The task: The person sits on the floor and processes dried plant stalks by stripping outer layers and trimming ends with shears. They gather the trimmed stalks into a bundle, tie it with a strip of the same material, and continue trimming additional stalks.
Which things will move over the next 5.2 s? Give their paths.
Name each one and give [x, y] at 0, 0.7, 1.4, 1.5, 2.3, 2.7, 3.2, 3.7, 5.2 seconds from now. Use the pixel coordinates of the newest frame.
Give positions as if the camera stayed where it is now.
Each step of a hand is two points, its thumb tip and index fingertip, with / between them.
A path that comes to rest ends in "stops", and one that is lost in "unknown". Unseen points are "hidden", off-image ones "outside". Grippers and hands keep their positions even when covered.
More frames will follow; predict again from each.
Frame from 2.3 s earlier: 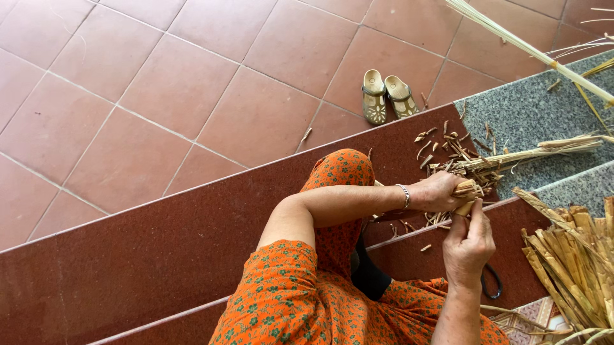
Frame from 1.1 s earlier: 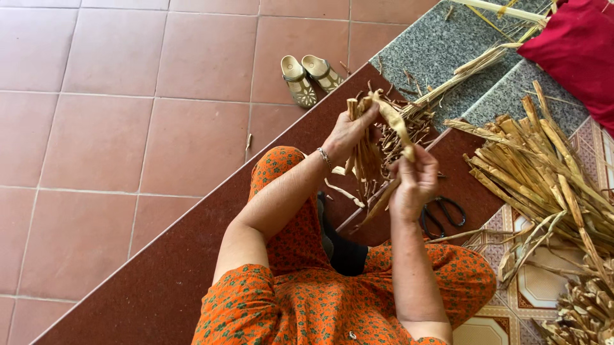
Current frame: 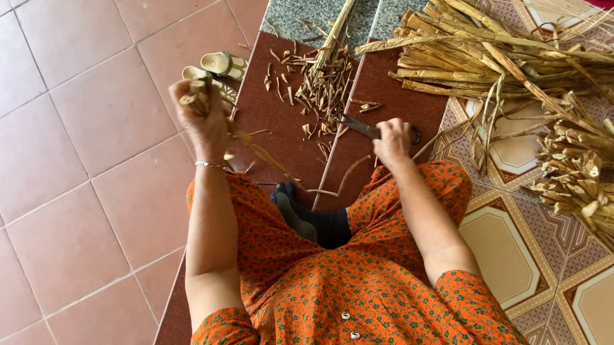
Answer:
bundle of dried stalks: [209, 107] [245, 120] [262, 119] [275, 122] [285, 126] [288, 126] [307, 138] stops
black-handled metal shears: [379, 132] [374, 138] [355, 120] [335, 130] [319, 131] [330, 129] [335, 112] [351, 102] [361, 91]
left hand: [215, 86]/[201, 85] [235, 84]/[232, 82] [265, 88]/[268, 84] [278, 91]/[282, 86] [297, 100]/[297, 96] [298, 100]/[300, 99] [301, 94]/[315, 83] [309, 120]/[325, 86] [323, 125]/[314, 107]
right hand: [372, 140]/[374, 128] [378, 157]/[386, 130] [354, 135]/[354, 120] [337, 148]/[333, 122] [318, 148]/[322, 125] [322, 143]/[324, 133] [306, 137]/[326, 111] [325, 124]/[337, 102] [330, 117]/[345, 96]

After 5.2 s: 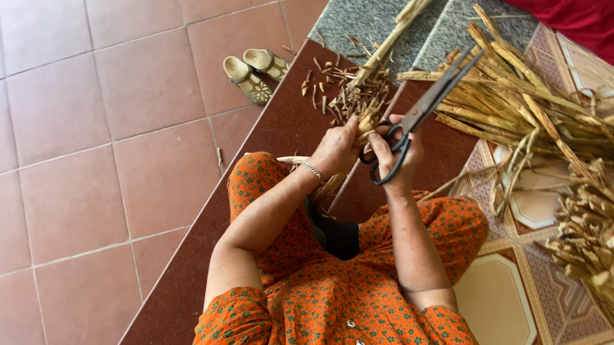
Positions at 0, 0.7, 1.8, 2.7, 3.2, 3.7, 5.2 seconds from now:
bundle of dried stalks: [347, 149] [359, 152] [319, 129] [301, 121] [281, 109] [305, 124] [235, 104]
black-handled metal shears: [413, 120] [427, 124] [372, 140] [366, 144] [404, 151] [399, 160] [409, 157]
left hand: [362, 143]/[359, 125] [386, 152]/[379, 130] [333, 103]/[335, 101] [310, 97]/[308, 93] [288, 80]/[288, 76] [322, 104]/[325, 103] [203, 74]/[201, 66]
right hand: [375, 137]/[394, 121] [394, 140]/[409, 131] [362, 153]/[362, 136] [358, 154]/[371, 144] [400, 165]/[419, 146] [452, 147]/[458, 137] [407, 179]/[420, 163]

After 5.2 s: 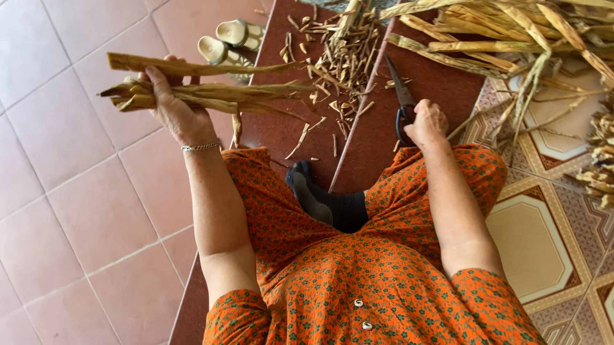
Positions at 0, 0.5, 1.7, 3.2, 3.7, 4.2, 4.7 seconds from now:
bundle of dried stalks: [197, 95] [192, 97] [168, 84] [158, 94] [151, 97] [158, 90] [154, 95]
black-handled metal shears: [406, 103] [416, 104] [364, 91] [382, 92] [391, 93] [333, 120] [356, 113]
left hand: [150, 72]/[147, 63] [143, 74]/[142, 64] [96, 68]/[104, 53] [56, 62]/[72, 55] [39, 78]/[51, 70] [40, 83]/[52, 72] [37, 89]/[47, 78]
right hand: [407, 128]/[419, 107] [413, 111]/[408, 107] [371, 99]/[355, 104] [396, 103]/[367, 90] [397, 97]/[372, 103] [347, 116]/[321, 128] [363, 112]/[341, 124]

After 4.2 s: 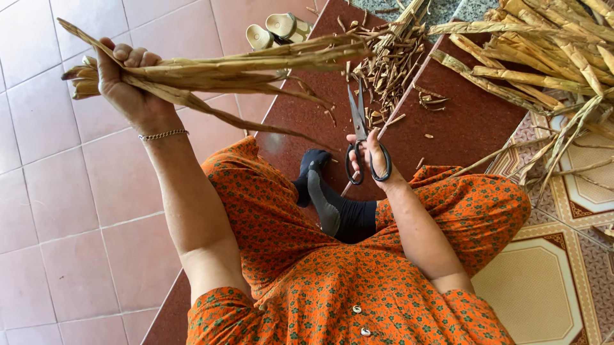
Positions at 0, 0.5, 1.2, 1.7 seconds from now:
bundle of dried stalks: [197, 75] [192, 80] [198, 88] [199, 82]
black-handled metal shears: [362, 132] [386, 129] [377, 123] [398, 117]
left hand: [90, 51]/[102, 43] [87, 57]/[97, 48] [96, 62]/[111, 61] [101, 50]/[116, 48]
right hand: [378, 132]/[348, 139] [394, 130]/[369, 137] [394, 137]/[361, 139] [406, 128]/[382, 127]

